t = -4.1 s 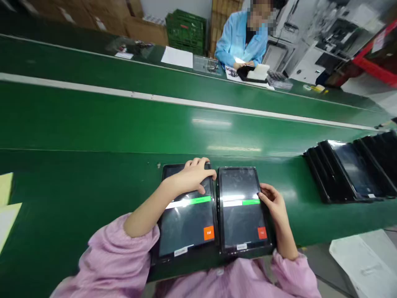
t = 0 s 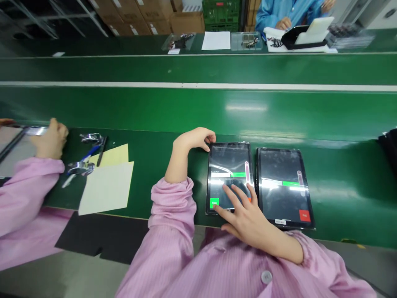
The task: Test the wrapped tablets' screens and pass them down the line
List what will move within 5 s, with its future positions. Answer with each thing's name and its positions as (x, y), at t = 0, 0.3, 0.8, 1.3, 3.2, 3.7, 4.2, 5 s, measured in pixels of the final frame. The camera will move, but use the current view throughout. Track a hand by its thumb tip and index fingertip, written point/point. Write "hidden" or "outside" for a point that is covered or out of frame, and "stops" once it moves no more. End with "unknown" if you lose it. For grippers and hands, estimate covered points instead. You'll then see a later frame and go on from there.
black tablet in clear wrap: (231, 176) (231, 176) (231, 176) (231, 176) (231, 176) (231, 176) (231, 176) (250, 180)
black tablet in clear wrap: (284, 187) (284, 187) (284, 187) (284, 187) (284, 187) (268, 189) (254, 190) (249, 170)
left hand: (209, 152)/(212, 144) (210, 152)/(212, 144) (213, 148)/(215, 144) (251, 160)/(250, 151) (268, 150)/(259, 155) (246, 131)/(235, 144) (201, 107)/(218, 118) (216, 149)/(219, 137)
right hand: (218, 226)/(214, 206) (227, 229)/(226, 209) (276, 228)/(267, 217) (304, 155)/(297, 154) unknown

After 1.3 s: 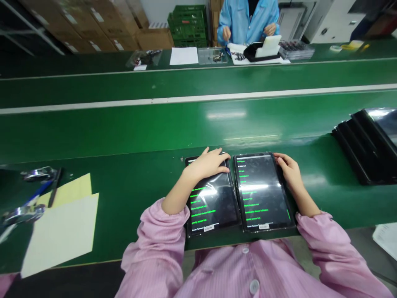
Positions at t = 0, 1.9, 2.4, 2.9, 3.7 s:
black tablet in clear wrap: (212, 195) (212, 195) (212, 195) (212, 195) (230, 190)
black tablet in clear wrap: (262, 192) (262, 192) (245, 198) (229, 204) (227, 180)
left hand: (229, 169)/(229, 160) (243, 156)/(238, 161) (220, 141)/(213, 155) (173, 122)/(193, 131) (191, 165)/(195, 151)

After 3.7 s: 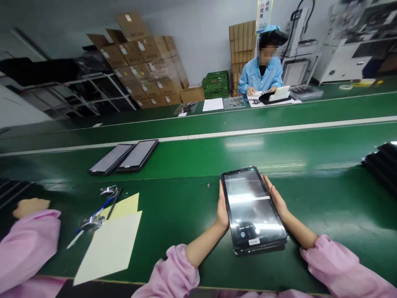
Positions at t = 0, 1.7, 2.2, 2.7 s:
black tablet in clear wrap: (256, 219) (320, 226) hidden hidden
black tablet in clear wrap: (252, 207) (313, 212) (384, 191) outside
left hand: (219, 189)/(222, 177) (269, 176)/(278, 182) (267, 170)/(277, 172) (276, 177)/(284, 177)
right hand: (270, 183)/(261, 173) (376, 240)/(363, 229) unknown

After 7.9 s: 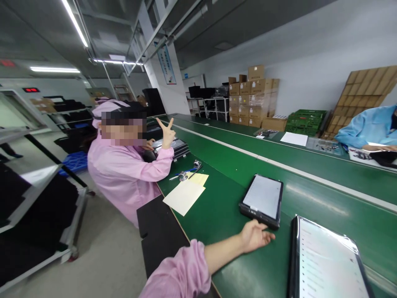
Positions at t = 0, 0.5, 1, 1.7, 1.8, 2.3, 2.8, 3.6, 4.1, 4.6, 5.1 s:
black tablet in clear wrap: hidden (330, 267) (330, 267) (338, 296) outside outside stops
black tablet in clear wrap: (262, 199) (265, 240) (265, 240) (266, 239) (265, 243) stops
left hand: (262, 227)/(266, 226) (250, 287)/(258, 294) (265, 176)/(272, 187) (268, 186)/(273, 201) (268, 191)/(273, 201) (250, 221)/(256, 196) (252, 216)/(255, 193) (251, 230)/(257, 196) (254, 224)/(256, 196) (252, 203)/(252, 192) (291, 221)/(299, 213)

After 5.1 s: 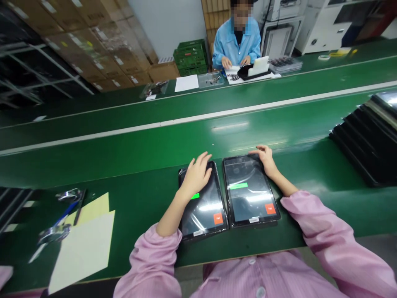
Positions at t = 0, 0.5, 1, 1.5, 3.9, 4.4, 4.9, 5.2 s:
left hand: (209, 167)/(211, 156) (215, 180)/(219, 164) (204, 168)/(207, 162) (203, 152)/(207, 161) unknown
right hand: (260, 152)/(249, 153) (260, 153)/(249, 157) (262, 151)/(250, 158) (263, 149)/(253, 156) (256, 144)/(251, 144) (267, 154)/(262, 150) unknown

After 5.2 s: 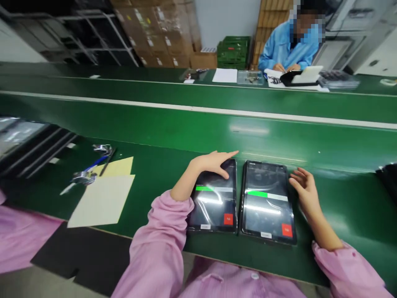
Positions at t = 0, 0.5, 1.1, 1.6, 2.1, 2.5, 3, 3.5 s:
left hand: (229, 176)/(239, 151) (225, 185)/(242, 157) (223, 183)/(235, 175) (224, 184)/(235, 175) (224, 184)/(235, 176) (225, 185)/(235, 172) (221, 181)/(234, 164) (208, 170)/(214, 160)
right hand: (291, 177)/(299, 168) (283, 191)/(295, 170) (281, 192)/(289, 182) (284, 194)/(288, 186) (286, 191)/(290, 186) (286, 190)/(286, 179) (287, 189)/(286, 178) (252, 196)/(249, 181)

